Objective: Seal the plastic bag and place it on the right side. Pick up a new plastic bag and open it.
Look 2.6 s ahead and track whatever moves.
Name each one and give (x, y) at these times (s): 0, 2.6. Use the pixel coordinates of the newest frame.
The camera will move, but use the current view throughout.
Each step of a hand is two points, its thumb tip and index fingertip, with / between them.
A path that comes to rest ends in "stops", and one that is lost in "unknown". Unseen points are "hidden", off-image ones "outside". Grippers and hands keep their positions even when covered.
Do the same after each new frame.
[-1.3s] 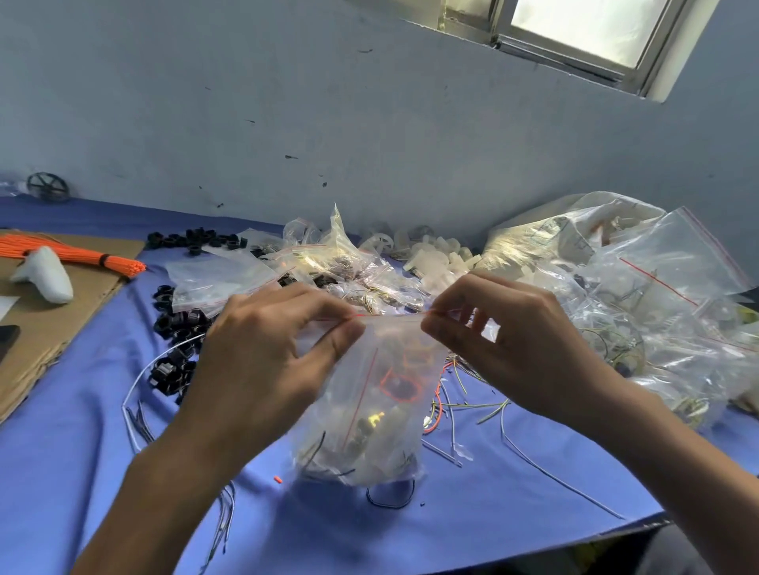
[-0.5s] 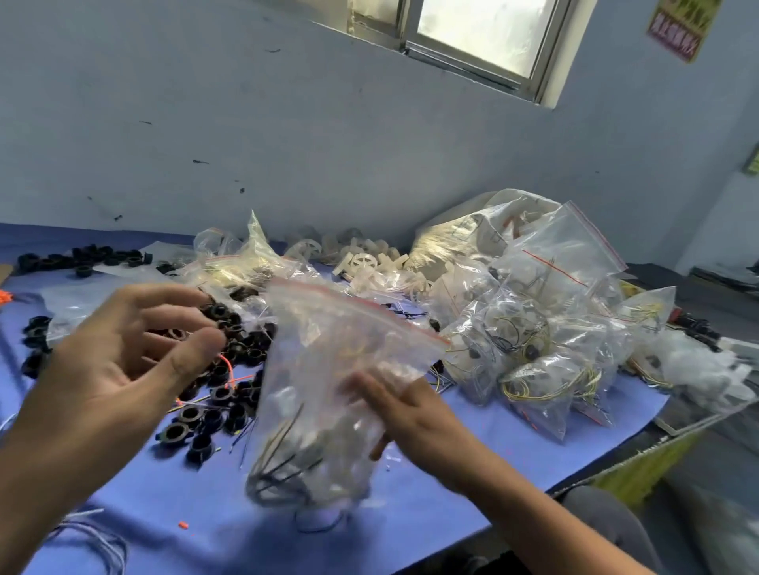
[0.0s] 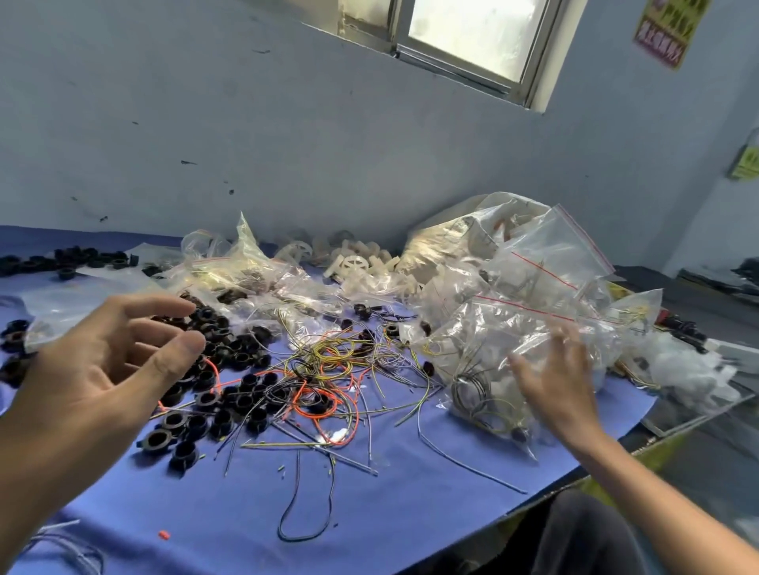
clear zip bag filled with cables and parts: (510, 368) (457, 336)
left hand: (178, 344)/(172, 300) (13, 242)/(20, 262)
right hand: (504, 358)/(541, 321) (336, 437)/(339, 425)

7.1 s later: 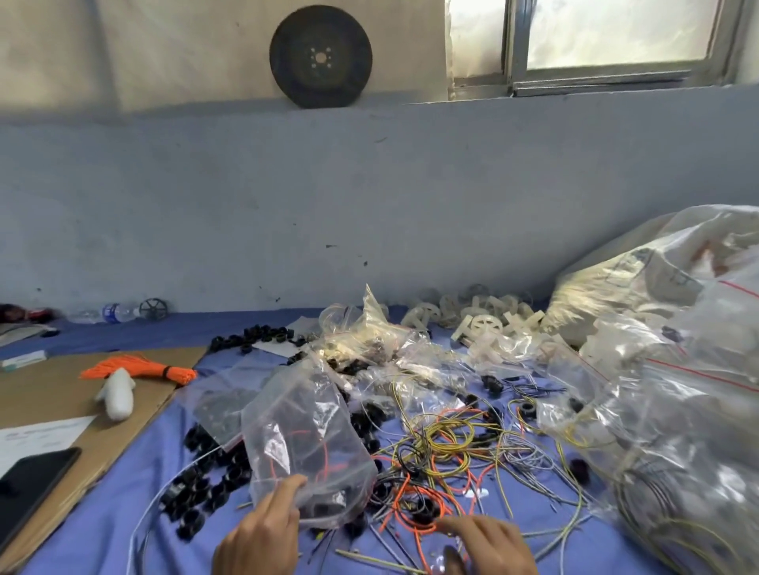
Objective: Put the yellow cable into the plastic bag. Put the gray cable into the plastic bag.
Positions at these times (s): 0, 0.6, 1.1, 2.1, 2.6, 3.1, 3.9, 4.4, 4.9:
clear zip bag with red seal: (306, 441) (305, 448) (310, 449) (310, 450) (311, 447) (293, 428) stops
coiled yellow cable: hidden hidden hidden (460, 390) (484, 376) (408, 465) (326, 490) (311, 514) (344, 557)
left hand: (293, 533)/(312, 502) (302, 494)/(318, 461) (304, 498)/(319, 466) (297, 527)/(311, 498) (309, 519)/(312, 493) (365, 463)/(386, 456) (274, 442)/(299, 462) (272, 475)/(286, 484) (316, 506)/(326, 524)
right hand: outside/(427, 560) (447, 467)/(446, 449) (462, 461)/(463, 455) (473, 370)/(474, 397) (501, 369)/(481, 367) (435, 445)/(404, 436) (370, 561)/outside outside outside

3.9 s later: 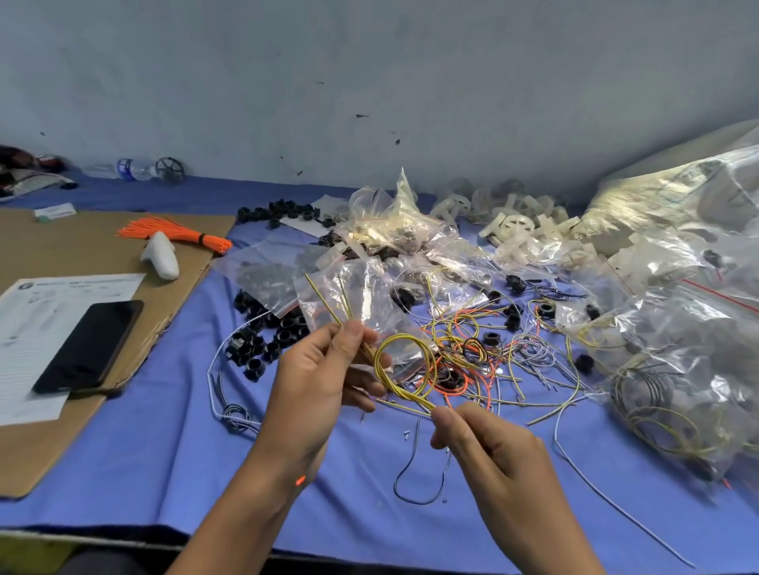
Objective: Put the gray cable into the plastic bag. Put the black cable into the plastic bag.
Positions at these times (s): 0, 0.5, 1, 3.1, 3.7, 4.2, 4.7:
clear zip bag with red seal: (353, 302) (353, 302) (353, 302) (378, 364) (392, 388) stops
coiled yellow cable: (403, 365) (386, 380) (409, 411) (346, 354) (358, 352) stops
coiled black cable: hidden hidden hidden hidden (471, 351) (480, 346) (508, 291)
left hand: (358, 324)/(376, 341) (352, 349)/(358, 355) (382, 373)/(387, 386) (364, 416)/(382, 384) (399, 465)/(404, 422) (393, 454)/(402, 416) (402, 433)/(406, 421)
right hand: (440, 418)/(443, 458) (436, 435)/(437, 469) (432, 452)/(413, 433) (358, 429)/(352, 430) (478, 358)/(466, 349) (483, 361)/(477, 351) (536, 292)/(524, 297)

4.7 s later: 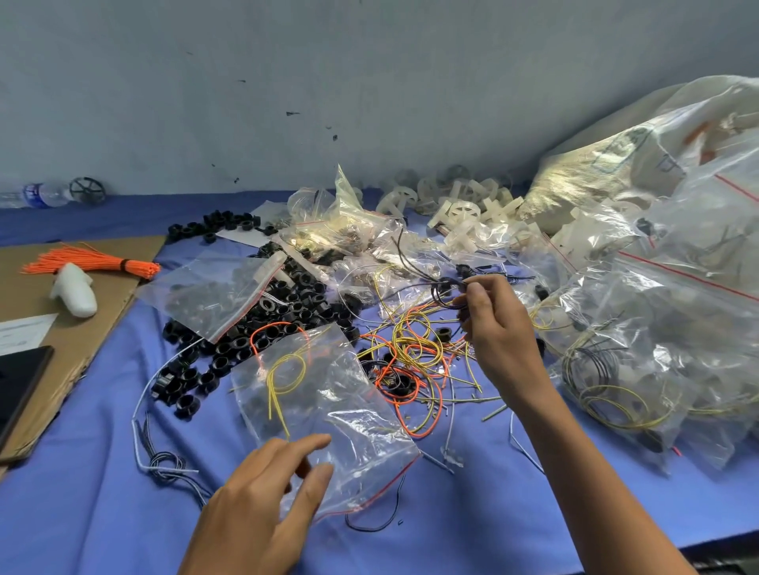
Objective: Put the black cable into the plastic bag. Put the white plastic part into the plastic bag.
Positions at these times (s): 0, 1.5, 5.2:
coiled black cable: (444, 288) (331, 400) (304, 394)
coiled gray cable: (473, 347) (473, 347) (493, 302)
left hand: (335, 465)/(341, 449) (301, 353)/(330, 356) (323, 434)/(320, 380)
right hand: (472, 286)/(460, 292) (387, 415)/(359, 397) (498, 315)/(509, 328)

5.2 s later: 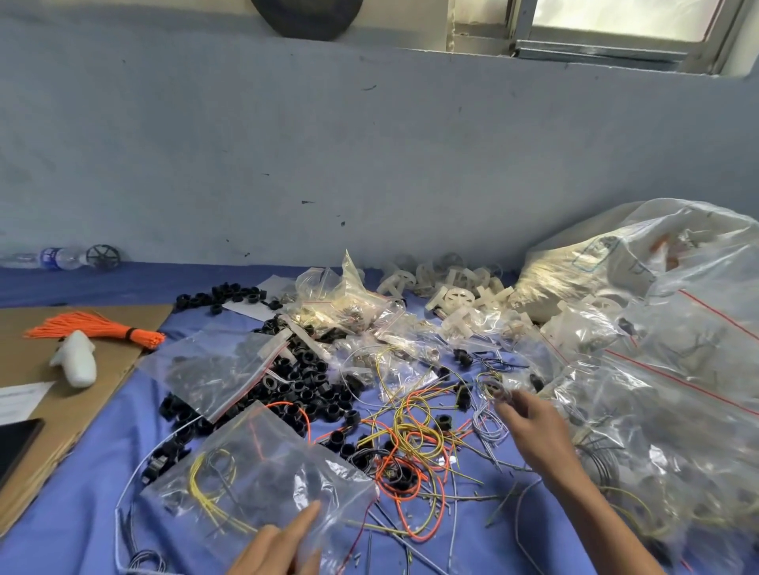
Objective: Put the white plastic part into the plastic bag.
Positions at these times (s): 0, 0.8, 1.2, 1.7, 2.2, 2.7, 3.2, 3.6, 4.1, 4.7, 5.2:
clear zip bag with red seal: (263, 488) (263, 488) (263, 488) (263, 488) (263, 488) (263, 488) (263, 488) (263, 488) (265, 505) (236, 501) (256, 495)
coiled gray cable: (491, 391) (491, 348) (398, 440) (361, 482) (358, 503) (363, 537) (363, 543) (362, 551) outside (260, 480) (255, 467)
left hand: (333, 537)/(334, 476) (354, 542)/(366, 520) (373, 444)/(377, 402) (334, 452)/(343, 433) (321, 457)/(321, 450) (367, 531)/(348, 496) (341, 522)/(343, 518) (315, 535)/(313, 515) outside/(313, 521) (296, 539)/(306, 501) (305, 546)/(311, 504)
right hand: (497, 406)/(509, 421) (506, 366)/(491, 353) (414, 468)/(389, 449) (386, 534)/(365, 501) (384, 556)/(362, 521) outside/(362, 555) (390, 545)/(361, 560) outside/(375, 574) outside (255, 475)/(255, 467) (332, 555)/(309, 555)

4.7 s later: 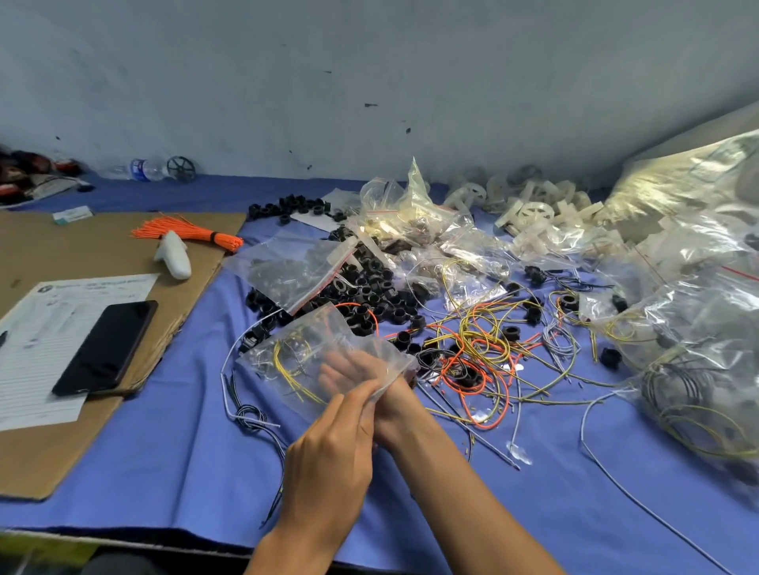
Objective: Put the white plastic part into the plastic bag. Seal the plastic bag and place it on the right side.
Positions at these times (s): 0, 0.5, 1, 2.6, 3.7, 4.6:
clear zip bag with red seal: (326, 365) (340, 368) (338, 375) (332, 359) (338, 391) (338, 391)
black plastic ring part: hidden hidden (401, 291) (366, 351) (343, 384) (343, 384)
left hand: (376, 406)/(383, 379) (383, 414)/(385, 383) (374, 421)/(381, 402) (371, 400)/(373, 368) unknown
right hand: (334, 356)/(334, 350) (404, 426)/(384, 423) (414, 292)/(400, 284) (366, 384)/(345, 370) unknown

